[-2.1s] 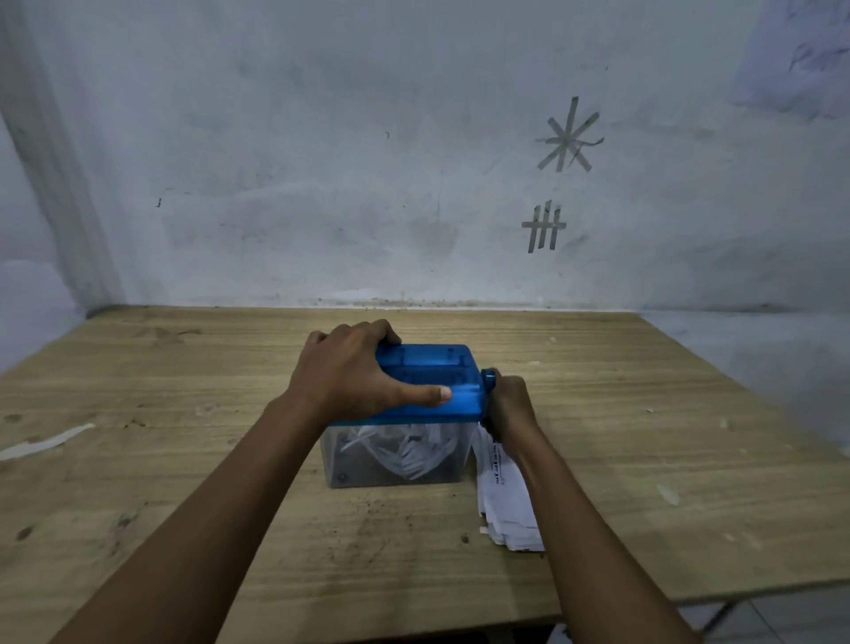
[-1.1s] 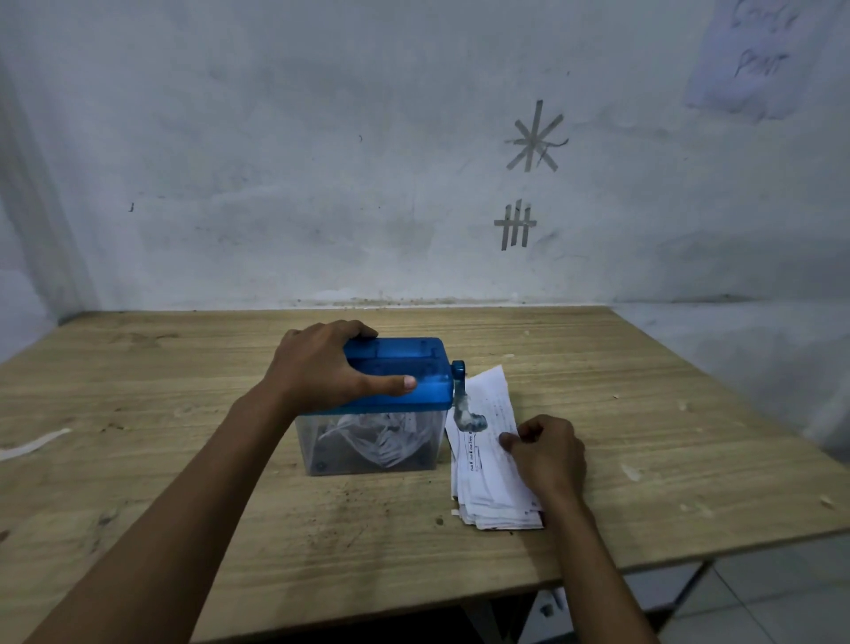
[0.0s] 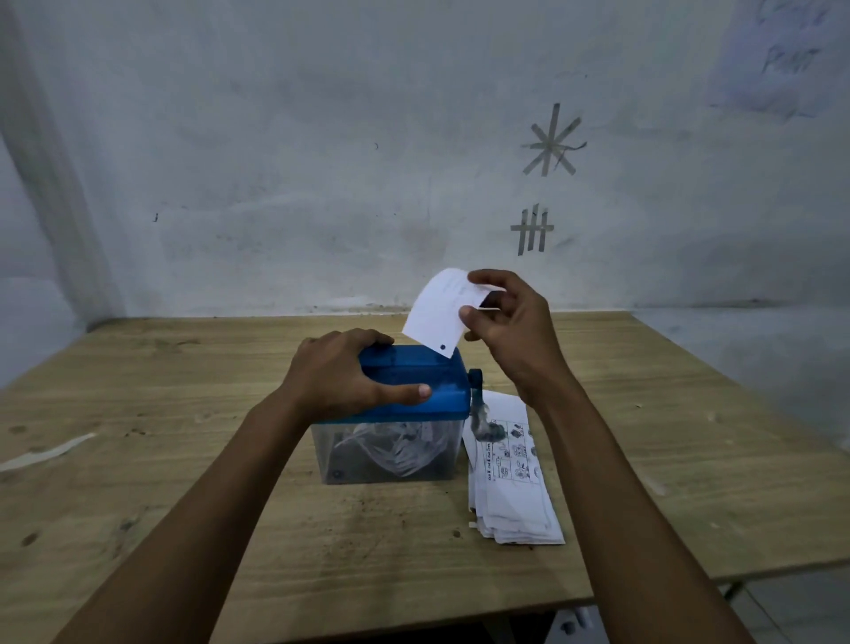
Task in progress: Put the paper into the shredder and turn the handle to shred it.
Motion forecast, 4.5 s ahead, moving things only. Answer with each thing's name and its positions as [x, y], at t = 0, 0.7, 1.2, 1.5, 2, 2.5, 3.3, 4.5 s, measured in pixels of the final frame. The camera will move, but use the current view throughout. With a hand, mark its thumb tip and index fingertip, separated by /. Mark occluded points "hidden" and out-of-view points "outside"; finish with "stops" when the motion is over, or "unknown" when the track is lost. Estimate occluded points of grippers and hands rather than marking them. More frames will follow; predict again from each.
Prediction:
shredder crank handle: [482, 420] [482, 420] [478, 424] [476, 376] [493, 368] [480, 381] [498, 386] [489, 373]
white paper strip with faint writing: [442, 309] [400, 322] [397, 339] [401, 339] [405, 346] stops
left hand: [427, 381]/[393, 340] [392, 348]/[391, 338] [393, 349]/[391, 338] [394, 347]/[389, 346] [423, 367]/[384, 348] [425, 375]/[388, 349] [433, 392]/[391, 352] [440, 394]/[401, 356]
right hand: [465, 313]/[469, 281] [425, 327]/[441, 320] [449, 359]/[467, 406] [449, 354]/[470, 368] [473, 385]/[461, 372] [456, 351]/[463, 382] [486, 390]/[486, 386] [497, 350]/[491, 358]

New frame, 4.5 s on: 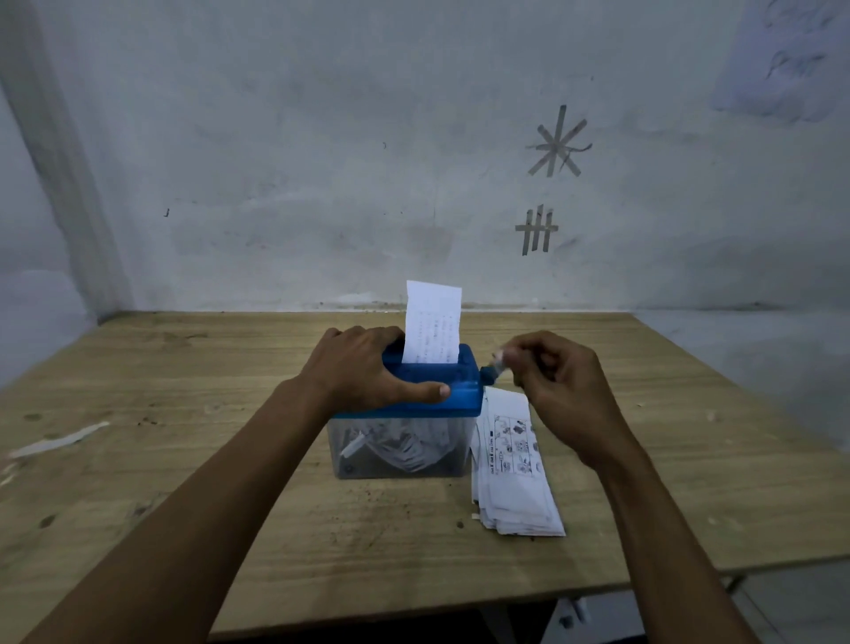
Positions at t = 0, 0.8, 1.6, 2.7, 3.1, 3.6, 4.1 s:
shredder crank handle: [495, 367] [496, 413] [492, 384] [495, 396] [501, 423] stops
white paper strip with printed pictures: [513, 457] [513, 457] [513, 457] [513, 457] [513, 457] [522, 456] [528, 436]
left hand: [448, 386]/[409, 349] [457, 395]/[416, 348] [456, 395]/[402, 363] [460, 394]/[418, 352] [456, 397]/[422, 348] [457, 396]/[425, 342] [457, 395]/[426, 340]
right hand: [504, 343]/[498, 351] [503, 405]/[498, 439] [484, 371]/[480, 380] [490, 397]/[490, 415] [521, 407]/[511, 449] [512, 456]/[544, 460] [542, 448]/[558, 462]

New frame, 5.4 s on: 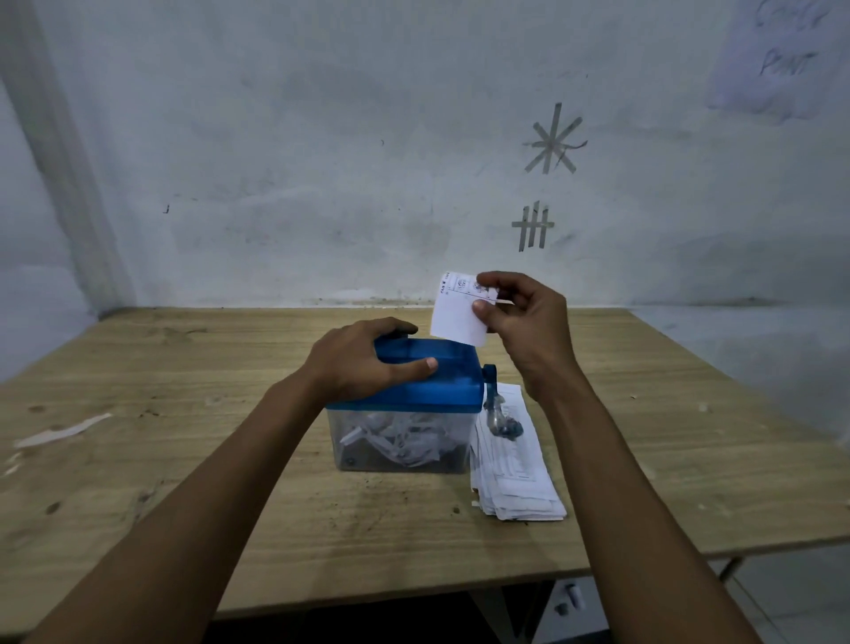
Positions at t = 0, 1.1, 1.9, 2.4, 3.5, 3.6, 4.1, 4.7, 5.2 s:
shredder crank handle: [498, 416] [491, 419] [509, 369] [494, 375] [503, 351] [499, 343] [494, 388] [500, 339] [494, 378]
white paper strip with printed pictures: [462, 308] [415, 334] [415, 334] [418, 333] [432, 322] stops
left hand: [438, 359]/[418, 330] [397, 342]/[381, 349] [406, 344]/[388, 349] [410, 347]/[397, 346] [451, 372]/[399, 339] [450, 372]/[401, 339] [455, 378]/[401, 337] [454, 382]/[410, 336] [459, 378]/[413, 339]
right hand: [473, 306]/[475, 284] [463, 347]/[484, 399] [497, 397]/[488, 362] [472, 347]/[480, 380] [505, 341]/[503, 342] [502, 312]/[497, 328] [491, 390]/[482, 405] [507, 315]/[498, 324] [490, 388]/[480, 397]

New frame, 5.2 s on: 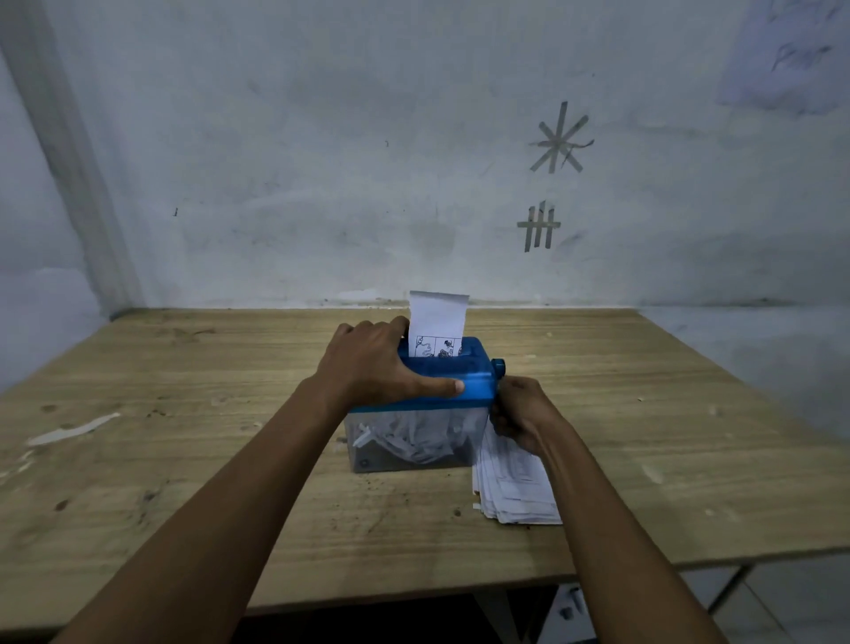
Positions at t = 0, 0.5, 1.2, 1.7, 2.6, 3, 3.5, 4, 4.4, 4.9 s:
shredder crank handle: [498, 381] [520, 368] [503, 385] [524, 387] [502, 409] [508, 350] [503, 389] [487, 410] stops
white paper strip with printed table: [514, 471] [514, 471] [514, 471] [514, 471] [514, 471] [514, 471] [514, 471] [514, 471] [524, 437] [529, 380]
left hand: [460, 382]/[416, 342] [459, 384]/[422, 347] [467, 383]/[415, 359] [467, 383]/[421, 353] [470, 380]/[417, 353] [465, 386]/[418, 355] [467, 383]/[422, 350] [458, 384]/[422, 347] [444, 381]/[412, 343] [443, 380]/[410, 342]
right hand: [494, 392]/[483, 400] [518, 376]/[516, 364] [496, 380]/[486, 388] [519, 378]/[521, 393] [515, 399]/[505, 431] [533, 297]/[506, 336] [504, 398]/[490, 410] [507, 414]/[541, 454] [523, 436]/[537, 441] [544, 363]/[560, 357]

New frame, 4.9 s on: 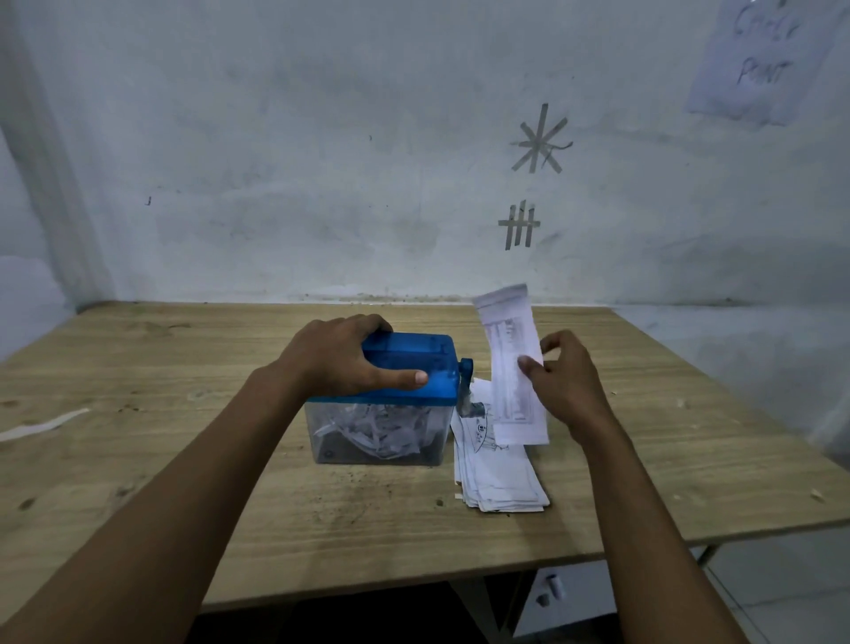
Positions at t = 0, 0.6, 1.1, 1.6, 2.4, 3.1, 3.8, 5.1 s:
shredder crank handle: [466, 398] [466, 398] [466, 398] [466, 398] [469, 403] [466, 364] [463, 325] [461, 321]
white paper strip with printed table: [511, 365] [419, 294] [390, 297] [379, 317] [382, 320] [385, 319] [391, 296] [391, 296]
left hand: [426, 369]/[393, 333] [394, 342]/[390, 323] [384, 341]/[377, 327] [379, 337]/[392, 317] [379, 340]/[389, 322] [418, 351]/[386, 325] [419, 361]/[375, 334] [421, 367]/[380, 326]
right hand: [524, 355]/[538, 349] [438, 300]/[431, 286] [408, 311]/[408, 290] [399, 329]/[407, 306] [441, 341]/[467, 369] [460, 317]/[472, 355] [453, 283]/[460, 317] [461, 285]/[455, 304]

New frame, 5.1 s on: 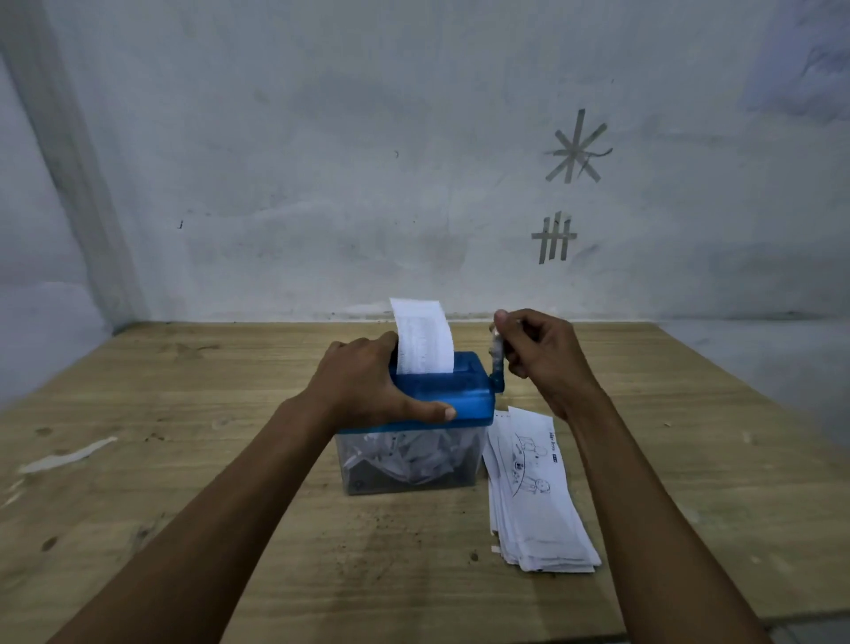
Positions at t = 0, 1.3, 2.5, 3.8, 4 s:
left hand: [455, 408]/[409, 356] [458, 398]/[424, 347] [465, 405]/[425, 365] stops
right hand: [496, 313]/[490, 333] [500, 317]/[495, 328] [521, 325]/[512, 349] [504, 319]/[498, 349] [497, 324]/[497, 354]

